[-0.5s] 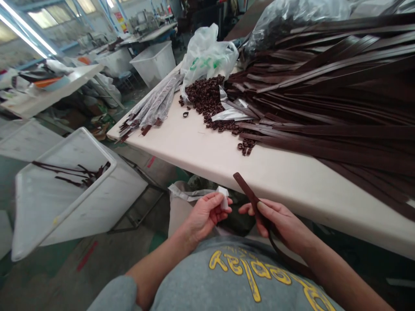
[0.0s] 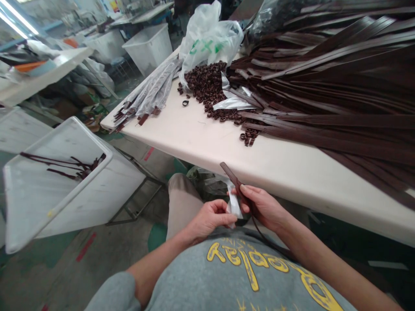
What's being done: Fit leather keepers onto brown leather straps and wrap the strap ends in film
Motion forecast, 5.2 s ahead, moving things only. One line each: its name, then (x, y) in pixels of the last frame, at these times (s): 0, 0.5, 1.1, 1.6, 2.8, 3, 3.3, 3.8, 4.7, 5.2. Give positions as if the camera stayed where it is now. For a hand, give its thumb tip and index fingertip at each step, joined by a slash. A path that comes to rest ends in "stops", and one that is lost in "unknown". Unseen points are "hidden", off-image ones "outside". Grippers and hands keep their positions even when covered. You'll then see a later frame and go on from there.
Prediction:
translucent film sleeve: (232, 200) (234, 201) (209, 177) (158, 146) (203, 174) (204, 175) (208, 177) (212, 179) (240, 205) (214, 182)
brown leather strap: (248, 200) (237, 201) outside hidden (247, 197) (249, 195) (247, 195) (252, 196) (245, 197) (249, 191)
translucent film sleeve: hidden hidden (265, 239) (192, 265) stops
left hand: (239, 219)/(229, 216) (241, 215)/(229, 213) (204, 175)/(206, 177) (153, 142)/(160, 147) (214, 175)/(216, 180) (216, 175)/(219, 178) (219, 177)/(222, 176) (224, 182)/(229, 180) (241, 198)/(244, 204) (217, 178)/(218, 184)
right hand: (240, 185)/(231, 194) (236, 205)/(236, 213) (367, 259)/(335, 291) unknown

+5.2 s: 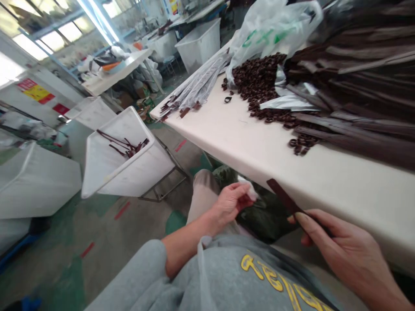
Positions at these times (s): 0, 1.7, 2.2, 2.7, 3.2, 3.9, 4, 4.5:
translucent film sleeve: (248, 187) hidden hidden (257, 197) (257, 188) (257, 181) (263, 178) (264, 185)
brown leather strap: (293, 209) (281, 224) (287, 232) (274, 220) (281, 216) (275, 205) (275, 198) (277, 204)
right hand: (295, 216)/(293, 220) (298, 238)/(284, 227) (289, 246)/(280, 239) (281, 231)/(276, 232) (295, 233)/(296, 252) (283, 218)/(279, 230) (281, 212)/(278, 225) (282, 216)/(281, 231)

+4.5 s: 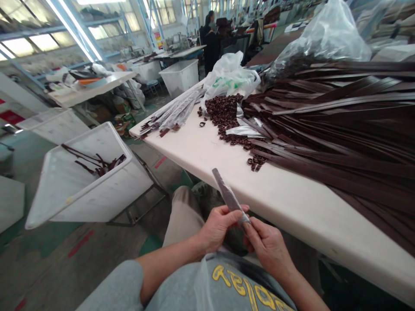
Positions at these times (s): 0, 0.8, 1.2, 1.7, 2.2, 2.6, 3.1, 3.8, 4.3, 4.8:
translucent film sleeve: (229, 197) (240, 212) (238, 209) (266, 242) (308, 285) hidden hidden hidden hidden hidden
brown leather strap: (239, 213) (240, 213) (236, 207) (251, 221) (271, 243) (269, 241) (275, 238) (286, 241) (317, 257) (323, 255)
left hand: (240, 204)/(243, 202) (231, 197)/(235, 198) (232, 191)/(243, 199) (229, 186)/(237, 189) (242, 206)/(240, 198) (260, 220)/(257, 223) (275, 230)/(261, 240) (261, 206)/(253, 213) (250, 162)/(252, 162) (260, 161)/(254, 157)
right hand: (243, 222)/(243, 237) (244, 224)/(249, 242) (240, 217)/(244, 233) (266, 247)/(272, 267) (301, 274)/(306, 297) (277, 246)/(279, 265) (266, 236)/(261, 229) (286, 242)/(280, 243) (314, 258)/(307, 260) (320, 255)/(321, 261)

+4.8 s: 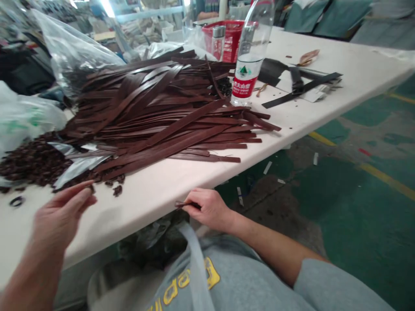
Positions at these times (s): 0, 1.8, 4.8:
brown leather strap: (187, 205) (167, 233) hidden
translucent film sleeve: (197, 263) (197, 263) (105, 273)
right hand: (186, 207)/(188, 210) (173, 244)/(181, 233) outside

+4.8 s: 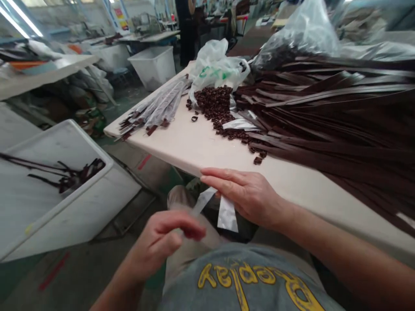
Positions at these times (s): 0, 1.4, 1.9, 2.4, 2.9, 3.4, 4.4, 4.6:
translucent film sleeve: (220, 206) hidden (184, 209) (186, 213) (180, 218) (196, 203) (190, 204) (192, 203)
brown leather strap: hidden (387, 153) (309, 144) (249, 177) (194, 207) (201, 195) (217, 203) (216, 203)
right hand: (218, 191)/(201, 181) (279, 159)/(279, 155) (303, 136)/(294, 137) unknown

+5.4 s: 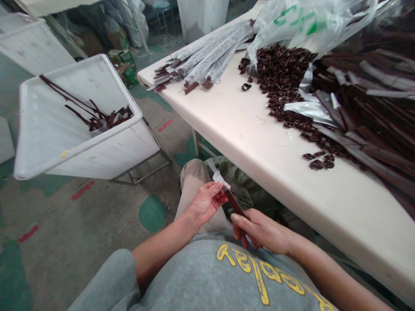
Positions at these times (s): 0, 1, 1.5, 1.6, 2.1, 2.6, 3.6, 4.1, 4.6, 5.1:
translucent film sleeve: (219, 177) (180, 169) (191, 179) (200, 182) (209, 186) (214, 183) (265, 210) (285, 216) (291, 239) hidden
brown leather strap: (236, 207) (218, 194) (228, 202) (228, 204) (227, 203) (227, 196) (274, 226) (285, 216) (282, 222) (305, 233)
left hand: (225, 185)/(224, 188) (200, 179)/(199, 183) (210, 187)/(209, 191) (219, 193)/(218, 197) (229, 202)/(227, 207) (243, 219)/(245, 219) (278, 207)/(272, 199) (290, 208)/(283, 196) (285, 210)/(275, 200) (309, 231)/(287, 218)
right hand: (227, 213)/(237, 240) (223, 202)/(229, 213) (236, 209)/(242, 223) (232, 206)/(237, 219) (234, 211)/(239, 225) (231, 203)/(228, 208) (281, 241)/(269, 243) (290, 233)/(275, 241) (298, 245)/(279, 251) (300, 236)/(292, 220)

